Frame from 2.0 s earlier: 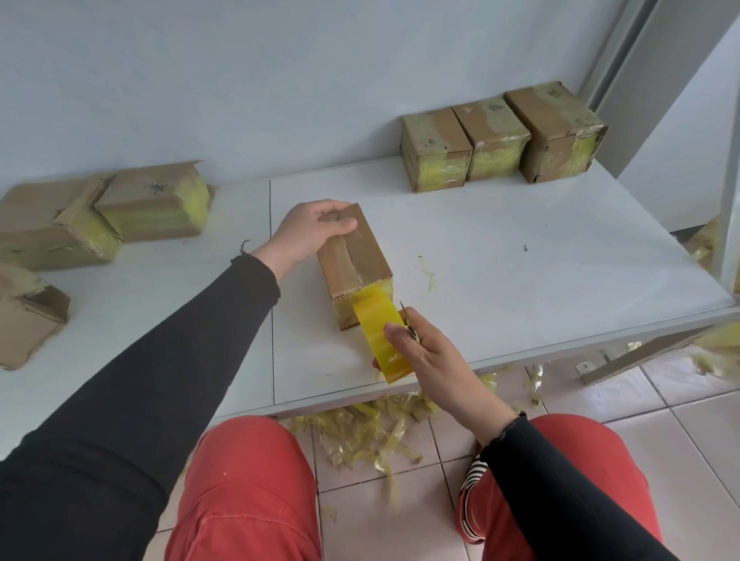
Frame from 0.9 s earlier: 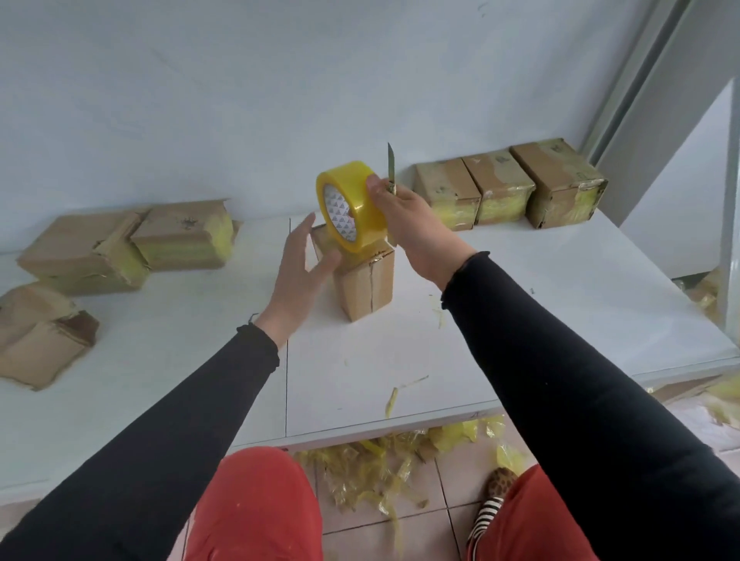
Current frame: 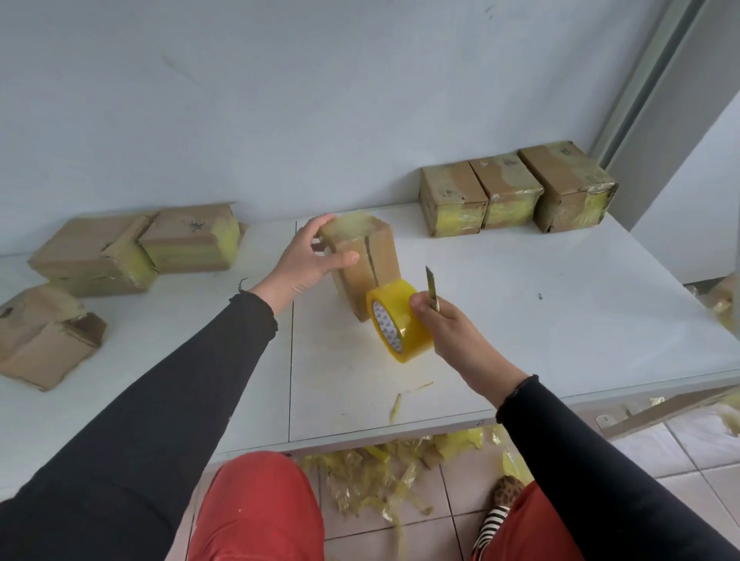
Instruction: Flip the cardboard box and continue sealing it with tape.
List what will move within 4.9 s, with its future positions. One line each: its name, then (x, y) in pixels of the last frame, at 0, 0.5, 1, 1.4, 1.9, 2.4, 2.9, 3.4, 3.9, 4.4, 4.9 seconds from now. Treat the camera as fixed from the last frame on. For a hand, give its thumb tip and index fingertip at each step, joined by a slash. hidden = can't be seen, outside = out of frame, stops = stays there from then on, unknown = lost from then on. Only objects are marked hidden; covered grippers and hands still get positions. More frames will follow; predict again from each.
small taped cardboard box: (363, 260) (366, 296) (370, 300) (368, 286) (376, 279) (375, 271) stops
yellow tape roll: (399, 320) (381, 265) (367, 254) (410, 354) (405, 363) (377, 378) (376, 375) (378, 375) (374, 376) (363, 414) (407, 392)
small utility knife: (432, 294) (430, 265) (416, 268) (444, 335) (441, 361) (400, 368) (419, 312) (407, 302) (397, 293) (399, 285) (439, 325)
left hand: (357, 254)/(339, 219) (340, 249)/(343, 231) (359, 305)/(370, 257) (360, 287)/(373, 254) (438, 283)/(398, 232) (422, 229)/(395, 208) (378, 328)/(382, 335) (378, 330)/(378, 333) (381, 331)/(380, 334) (399, 372)/(394, 373) (420, 367)/(423, 350)
right hand: (411, 288)/(400, 312) (408, 252)/(401, 273) (395, 259)/(397, 278) (427, 330)/(436, 358) (418, 343)/(402, 363) (379, 362)/(368, 365) (404, 319)/(425, 326) (392, 314)/(418, 335) (406, 302)/(396, 277) (417, 294)/(395, 269) (437, 329)/(441, 339)

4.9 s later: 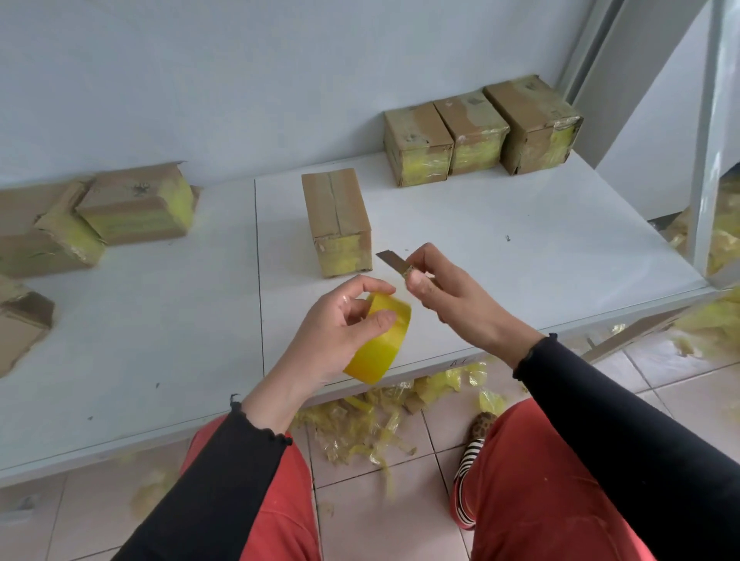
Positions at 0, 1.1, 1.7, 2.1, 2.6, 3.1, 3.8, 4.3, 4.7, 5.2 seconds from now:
small taped cardboard box: (338, 221) (338, 221) (335, 221) (335, 223) (335, 222) (329, 243) (332, 247) (329, 265) (332, 280) (331, 280)
yellow tape roll: (377, 339) (454, 291) stops
small utility knife: (402, 267) hidden (488, 272) stops
left hand: (389, 313)/(391, 297) (359, 258)/(368, 240) (333, 243)/(339, 216) (340, 255)/(340, 216) (346, 260)/(335, 210) (354, 249)/(348, 219) (300, 234)/(314, 230) (291, 267)/(300, 239) (299, 227)/(316, 237) (260, 224)/(272, 246)
right hand: (402, 272)/(408, 284) (447, 227)/(438, 214) (351, 240)/(349, 226) (353, 258)/(346, 223) (352, 259)/(347, 215) (394, 228)/(349, 213) (353, 228)/(384, 205) (341, 269)/(347, 252) (358, 265)/(375, 237) (372, 259)/(382, 249)

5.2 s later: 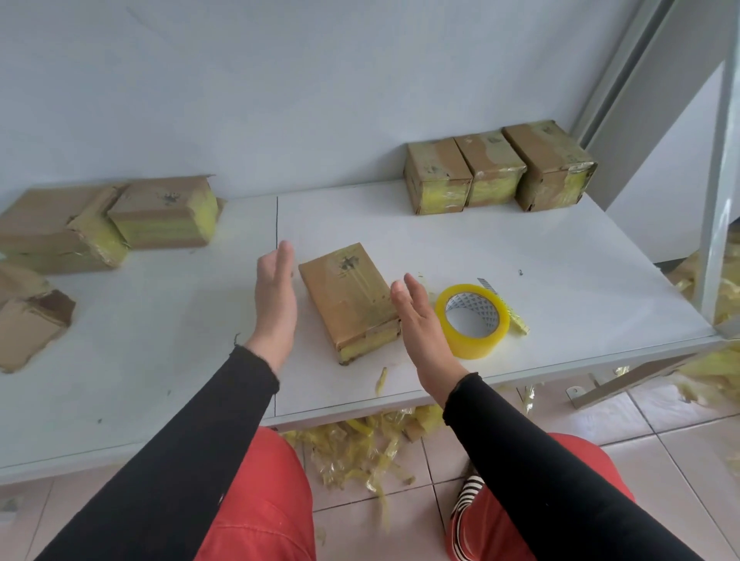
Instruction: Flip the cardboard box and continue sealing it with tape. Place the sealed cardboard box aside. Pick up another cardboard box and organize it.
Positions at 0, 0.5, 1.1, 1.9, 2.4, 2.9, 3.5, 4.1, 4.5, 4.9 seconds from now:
small taped cardboard box: (350, 301) (373, 215) (389, 177) stops
cardboard box with a torn hole and loose flaps: (165, 213) (165, 213) (165, 213) (165, 213) (163, 212) (238, 253) (345, 277) (354, 257) (359, 254) (376, 244)
left hand: (288, 242)/(295, 264) (351, 225)/(345, 212) (374, 179)/(363, 178) (184, 255)/(182, 237) (126, 228)/(109, 214) (206, 257)/(190, 249) (288, 272)/(286, 259) (309, 253)/(316, 249) (318, 245)/(322, 239) (316, 242)/(338, 227)
right hand: (393, 284)/(401, 274) (404, 218)/(403, 223) (402, 191)/(413, 177) (263, 225)/(254, 211) (186, 226)/(184, 193) (262, 236)/(276, 223) (364, 267)/(391, 246) (383, 252)/(389, 233) (389, 252)/(382, 236) (414, 247)/(396, 242)

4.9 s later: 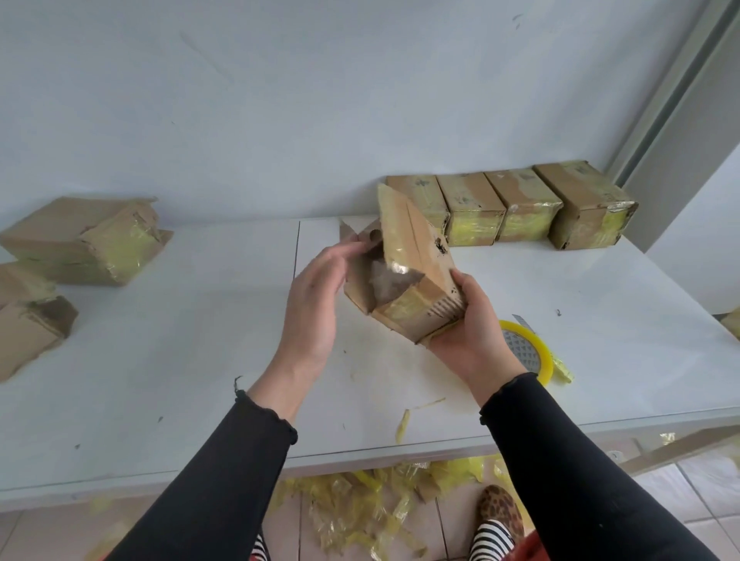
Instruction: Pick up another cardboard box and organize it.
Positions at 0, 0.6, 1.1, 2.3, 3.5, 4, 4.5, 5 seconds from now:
yellow tape roll: (515, 356) (515, 356) (515, 356) (515, 356) (515, 356) (515, 356) (510, 360) (489, 353)
small utility knife: (545, 349) (545, 349) (545, 349) (545, 349) (545, 349) (545, 349) (548, 351) (504, 293)
cardboard box with a torn hole and loose flaps: (405, 268) (400, 272) (390, 275) (390, 312) (407, 308) (392, 305) (414, 305) (414, 305)
left hand: (342, 257)/(368, 243) (369, 283)/(399, 276) (343, 265)/(318, 227) (395, 284)/(355, 268) (385, 275)/(379, 278) (368, 273)/(357, 277) (549, 374)/(530, 309) (523, 334)/(518, 313)
right hand: (445, 274)/(425, 268) (441, 277)/(415, 275) (427, 278)/(419, 258) (402, 281)/(414, 258) (422, 269)/(421, 274) (403, 277)/(397, 280) (535, 349)/(538, 357) (513, 290)/(509, 304)

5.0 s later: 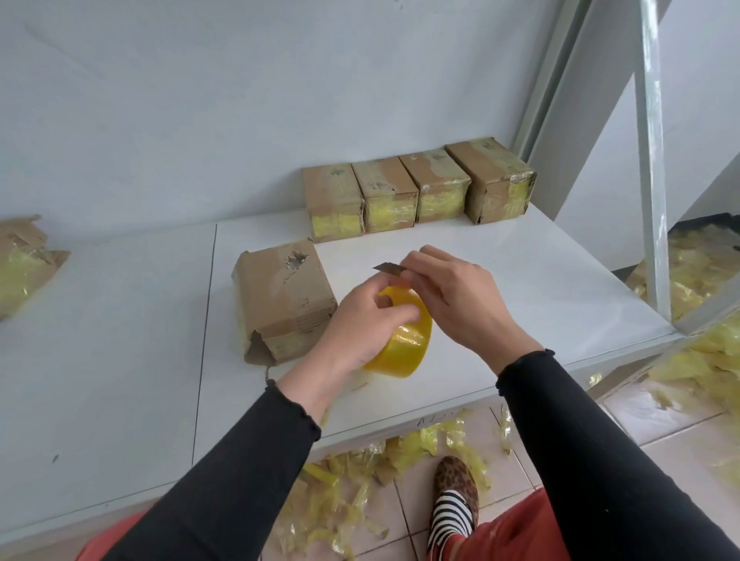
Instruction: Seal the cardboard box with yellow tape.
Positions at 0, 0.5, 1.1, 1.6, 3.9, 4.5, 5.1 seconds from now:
yellow tape roll: (397, 332) (340, 331) (313, 298) (304, 301) (342, 367) (323, 358) (304, 349)
small utility knife: (399, 272) (451, 237) (341, 293) (347, 343) (357, 324) (347, 329) (329, 344)
left hand: (420, 309)/(418, 289) (375, 288)/(372, 284) (299, 236)/(301, 247) (292, 235)/(284, 251) (272, 248)/(269, 254) (324, 233)/(302, 229) (349, 261)/(307, 222)
right hand: (407, 268)/(409, 281) (448, 243)/(432, 255) (329, 289)/(325, 293) (313, 382)/(313, 330) (339, 330)/(337, 347) (318, 312)/(314, 340) (296, 335)/(295, 336)

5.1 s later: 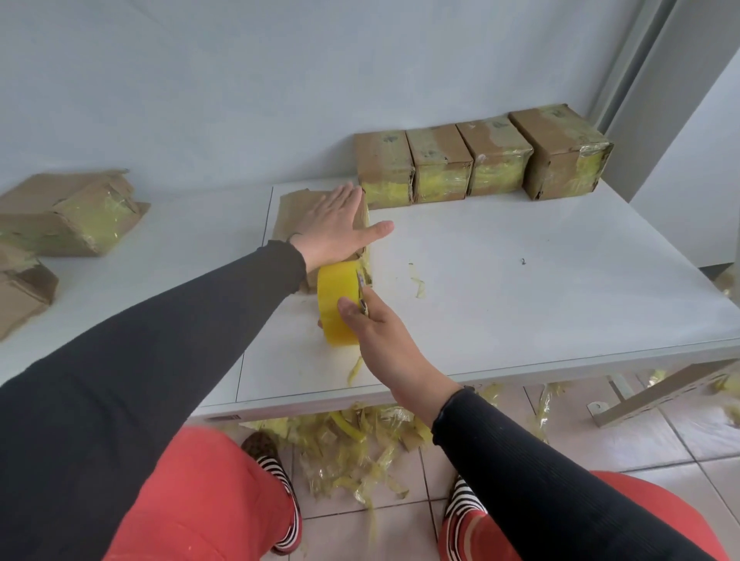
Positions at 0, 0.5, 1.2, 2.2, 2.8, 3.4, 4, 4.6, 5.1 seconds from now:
yellow tape roll: (341, 303) (341, 330) (343, 330) (337, 332) (314, 329) (306, 335) (349, 310) (370, 290) (368, 294)
small utility knife: (363, 297) (367, 312) (380, 271) (379, 240) (375, 238) (391, 237) (394, 319) (407, 285) (390, 279)
left hand: (392, 225)/(355, 185) (340, 179)/(324, 157) (338, 282)/(338, 290) (346, 283)/(338, 290) (324, 278)/(325, 280) (325, 293)/(313, 289) (338, 219)/(326, 224) (341, 141)/(329, 145) (344, 182)/(330, 179)
right hand: (334, 286)/(334, 291) (343, 290)/(338, 307) (367, 260)/(383, 275) (370, 242)/(365, 223) (362, 256)/(362, 229) (375, 231)/(380, 246) (362, 300)/(352, 316) (378, 262)/(377, 255) (367, 266)/(367, 240)

